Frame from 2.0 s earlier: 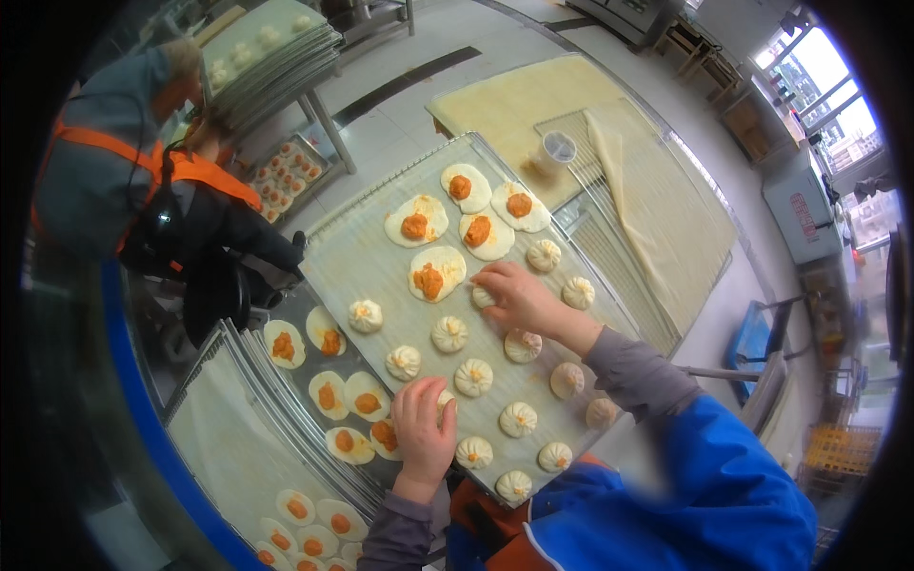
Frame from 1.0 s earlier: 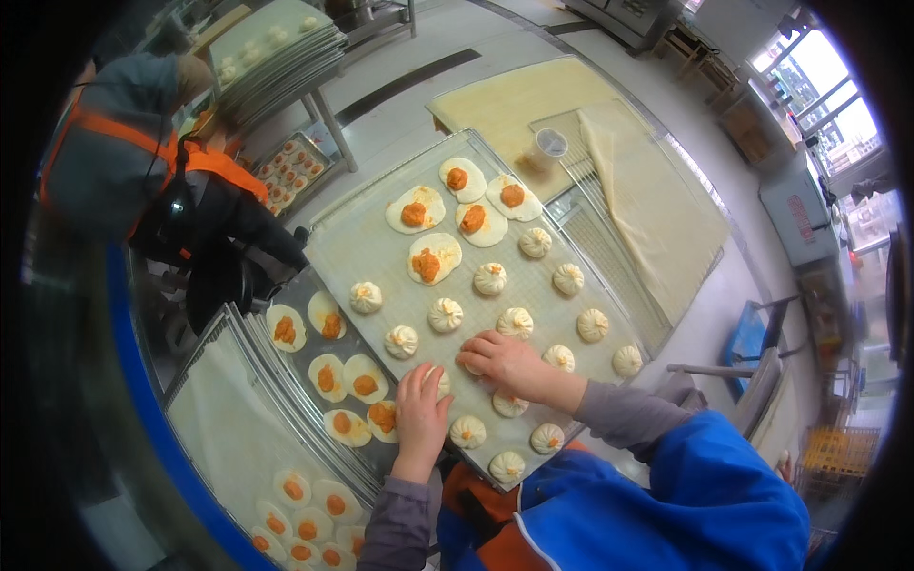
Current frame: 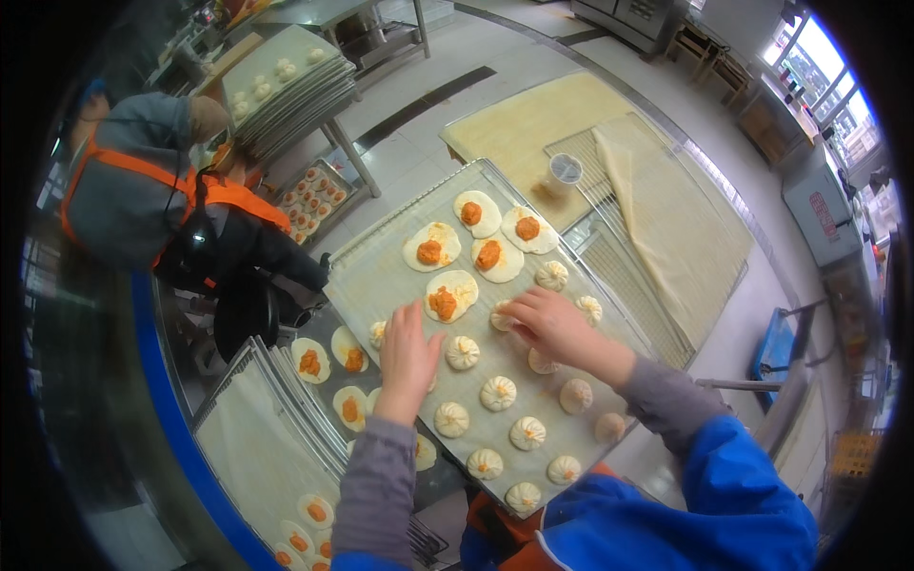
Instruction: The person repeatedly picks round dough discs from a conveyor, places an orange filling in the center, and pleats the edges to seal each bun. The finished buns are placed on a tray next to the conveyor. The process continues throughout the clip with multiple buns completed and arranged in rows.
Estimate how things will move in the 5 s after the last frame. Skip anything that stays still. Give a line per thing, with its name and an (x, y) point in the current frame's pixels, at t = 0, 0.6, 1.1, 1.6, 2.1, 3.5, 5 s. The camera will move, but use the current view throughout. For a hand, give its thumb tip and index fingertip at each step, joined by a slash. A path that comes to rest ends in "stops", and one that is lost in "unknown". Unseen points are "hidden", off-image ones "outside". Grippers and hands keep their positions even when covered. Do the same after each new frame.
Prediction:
dough wrapper with orange filling (bun): (450, 295) (443, 301) (476, 401) (484, 479) (491, 495) (491, 513) (490, 513)
left hand: (441, 338)/(421, 309) (450, 318)/(422, 299) (448, 399)/(470, 375) (494, 476)/(482, 460) (501, 486)/(496, 475) (494, 501)/(493, 477) (492, 503)/(494, 475)
right hand: (519, 331)/(503, 312) (453, 287)/(452, 282) (496, 384)/(490, 376) (506, 466)/(500, 453) (510, 485)/(501, 476) (503, 509)/(491, 502) (504, 509)/(493, 501)

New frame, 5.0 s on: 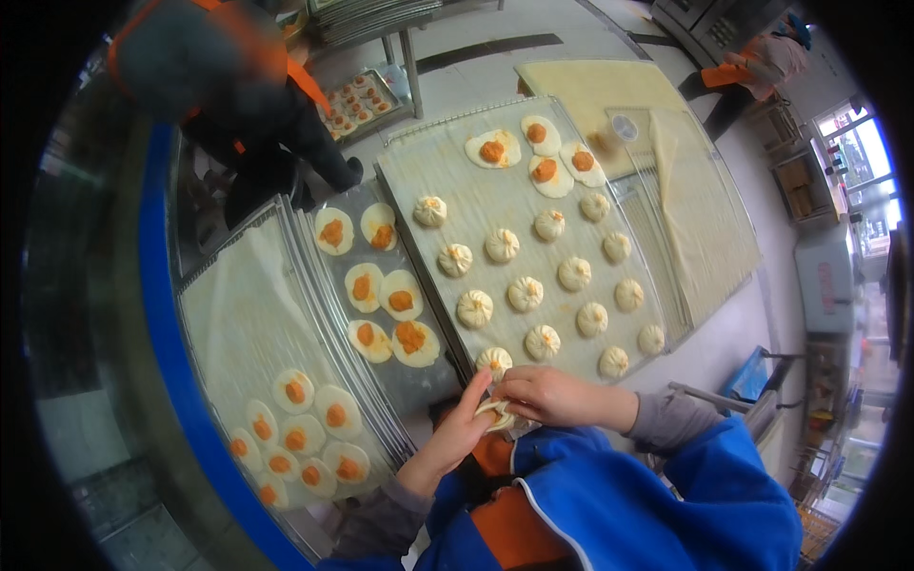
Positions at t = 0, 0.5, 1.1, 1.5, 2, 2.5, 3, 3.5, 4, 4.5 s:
dough wrapper with orange filling (bun): (496, 414) (495, 414) (488, 409) (484, 410) (477, 408) (467, 399) (477, 423) (460, 413) (396, 432) (370, 468)
left hand: (493, 409)/(499, 382) (489, 412)/(491, 384) (461, 383)/(495, 383) (459, 385)/(484, 377) (449, 381)/(486, 389) (454, 386)/(464, 372) (448, 383)/(492, 404) (439, 401)/(464, 392) (373, 423)/(403, 407) (345, 464)/(371, 449)
right hand: (512, 411)/(503, 400) (514, 418)/(503, 407) (510, 409)/(497, 390) (508, 402)/(495, 392) (502, 409)/(487, 400) (485, 394)/(477, 386) (495, 424)/(481, 412) (479, 415)/(473, 406) (425, 433)/(401, 425) (359, 406)/(352, 399)

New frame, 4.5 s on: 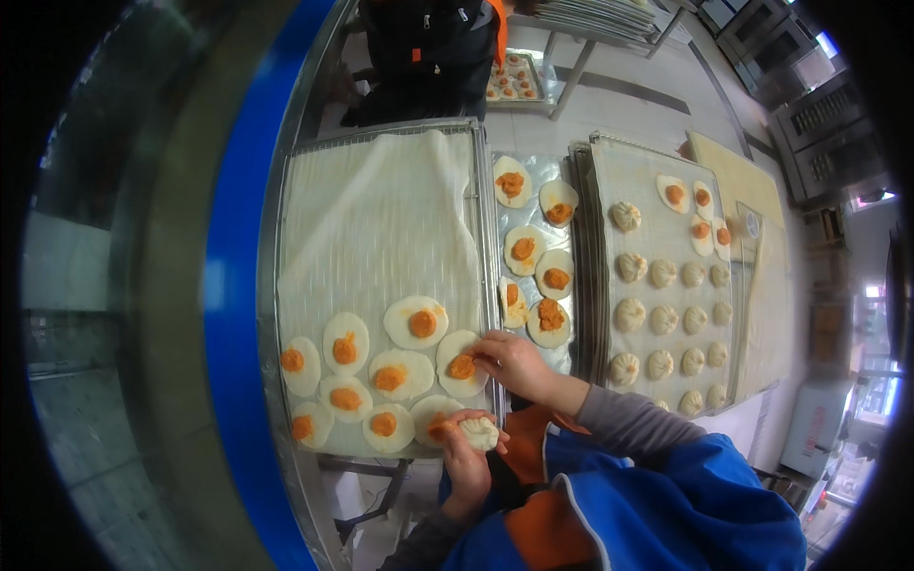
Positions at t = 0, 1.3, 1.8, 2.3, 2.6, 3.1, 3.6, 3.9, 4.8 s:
dough wrapper with orange filling (bun): (478, 434) (576, 396) (670, 335) (664, 229) stops
dough wrapper with orange filling (bun): (673, 194) (673, 194) (673, 194) (673, 194) (658, 195) (654, 199) (666, 209) (633, 317) (613, 383)
left hand: (444, 422)/(477, 413) (525, 389)/(558, 383) (634, 302)/(631, 287) (652, 211)/(636, 198) (656, 207)/(637, 178) (648, 210)/(634, 183) (655, 190)/(655, 196) (612, 299)/(616, 301) (601, 382)/(598, 367)
right hand: (478, 363)/(473, 354) (590, 415)/(589, 397) (652, 358)/(656, 303) (651, 241)/(654, 213) (671, 199)/(668, 190) (659, 191)/(659, 188) (681, 208)/(665, 198) (656, 308)/(644, 304) (622, 377)/(616, 366)

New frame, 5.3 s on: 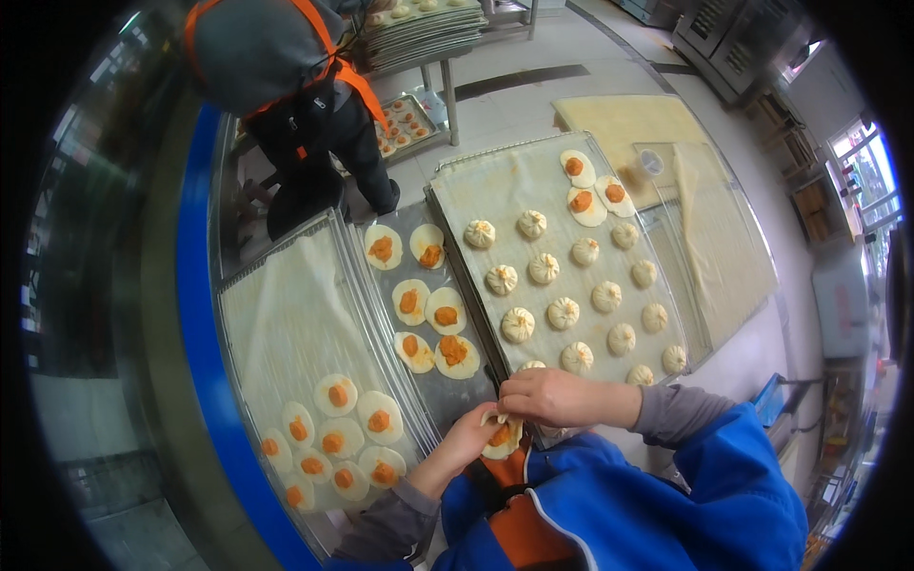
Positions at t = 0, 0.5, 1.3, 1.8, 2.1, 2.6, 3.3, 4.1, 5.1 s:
dough wrapper with orange filling (bun): (500, 434) (501, 421) (496, 427) (495, 420) (491, 414) (492, 414) (489, 407) (485, 412) (483, 433)
left hand: (504, 417)/(509, 405) (495, 410)/(498, 389) (497, 418)/(502, 393) (494, 420)/(497, 398) (491, 407)/(492, 381) (489, 406)/(492, 384) (462, 380)/(494, 384) (459, 393)/(495, 389) (456, 390)/(502, 416)
right hand: (515, 419)/(500, 407) (512, 410)/(497, 398) (507, 418)/(490, 408) (511, 414)/(493, 404) (503, 412)/(491, 398) (506, 406)/(493, 397) (504, 399)/(493, 391) (502, 407)/(494, 400) (508, 433)/(491, 425)

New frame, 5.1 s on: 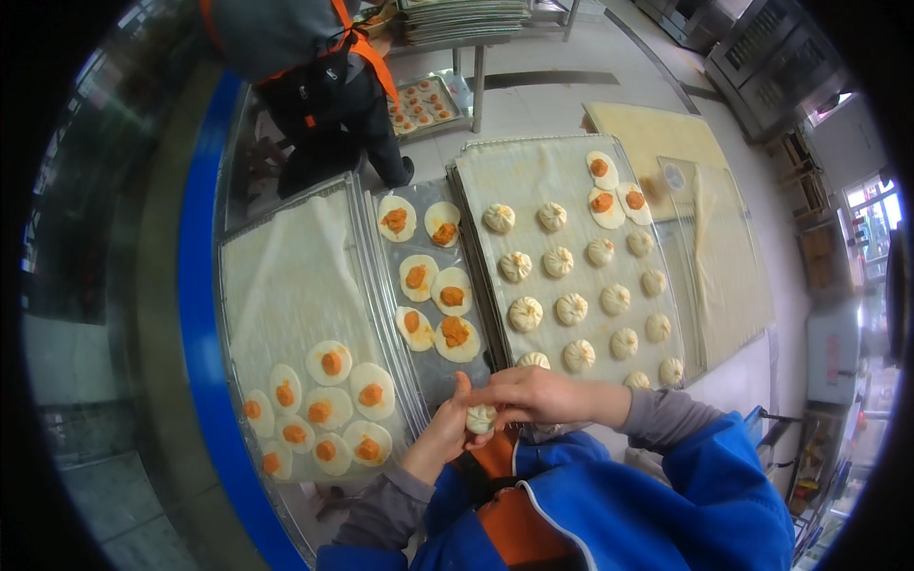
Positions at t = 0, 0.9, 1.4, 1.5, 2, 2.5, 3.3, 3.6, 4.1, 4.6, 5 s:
dough wrapper with orange filling (bun): (481, 418) (519, 365) (572, 301) (574, 296) (574, 291) (576, 310) (594, 279) (593, 285) (588, 293) (600, 278) (602, 268)
left hand: (456, 372)/(499, 404) (479, 329)/(525, 349) (531, 278)/(566, 293) (530, 277)/(563, 286) (546, 266)/(571, 278) (547, 284)/(572, 298) (550, 263)/(580, 274) (559, 258)/(589, 273) (556, 266)/(583, 283) (566, 252)/(595, 269) (562, 249)/(594, 261)
right hand: (506, 421)/(491, 410) (543, 374)/(531, 359) (590, 311)/(587, 297) (592, 304)/(590, 290) (614, 219)/(614, 211) (607, 209)/(604, 206) (614, 286)/(610, 272) (619, 264)/(621, 253) (635, 210)/(634, 208) (639, 233)/(633, 234) (616, 272)/(614, 262)

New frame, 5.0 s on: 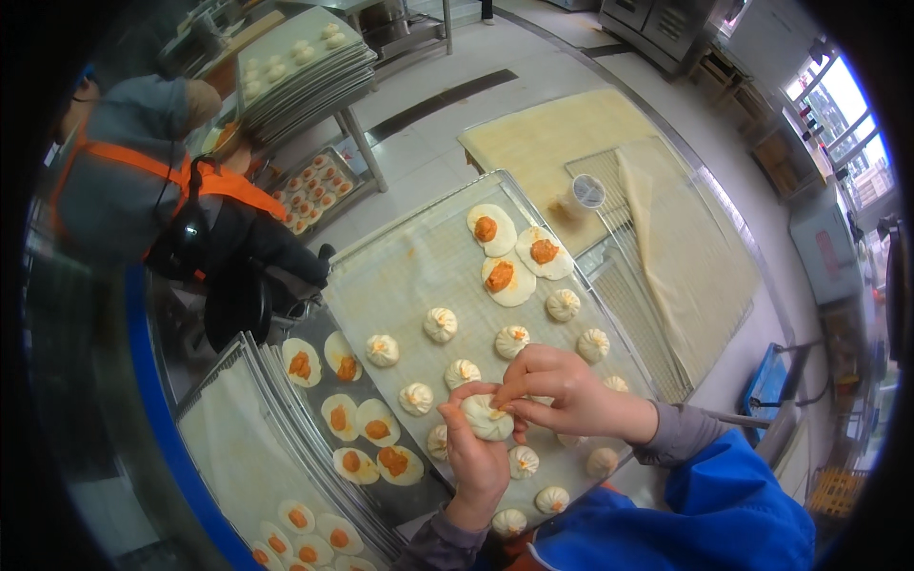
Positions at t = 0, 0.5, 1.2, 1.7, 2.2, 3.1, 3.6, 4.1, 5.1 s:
dough wrapper with orange filling (bun): (487, 415) (480, 431) (432, 411) (352, 299) stops
dough wrapper with orange filling: (491, 228) (491, 228) (491, 228) (491, 228) (487, 228) (476, 209) (437, 367) (472, 499) (464, 537)
left hand: (434, 403)/(488, 387) (431, 421)/(480, 402) (365, 413)/(404, 364) (327, 452)/(353, 427) (441, 319)/(445, 306) (446, 363)/(452, 351) (406, 409)/(427, 347) (494, 502)/(474, 469) (447, 541)/(460, 516)
right hand: (509, 412)/(501, 403) (510, 432)/(496, 414) (451, 431)/(400, 385) (362, 319)/(334, 280) (483, 228)/(501, 216) (465, 208)/(469, 189) (463, 379)/(447, 322) (491, 484)/(488, 483) (476, 512)/(471, 511)

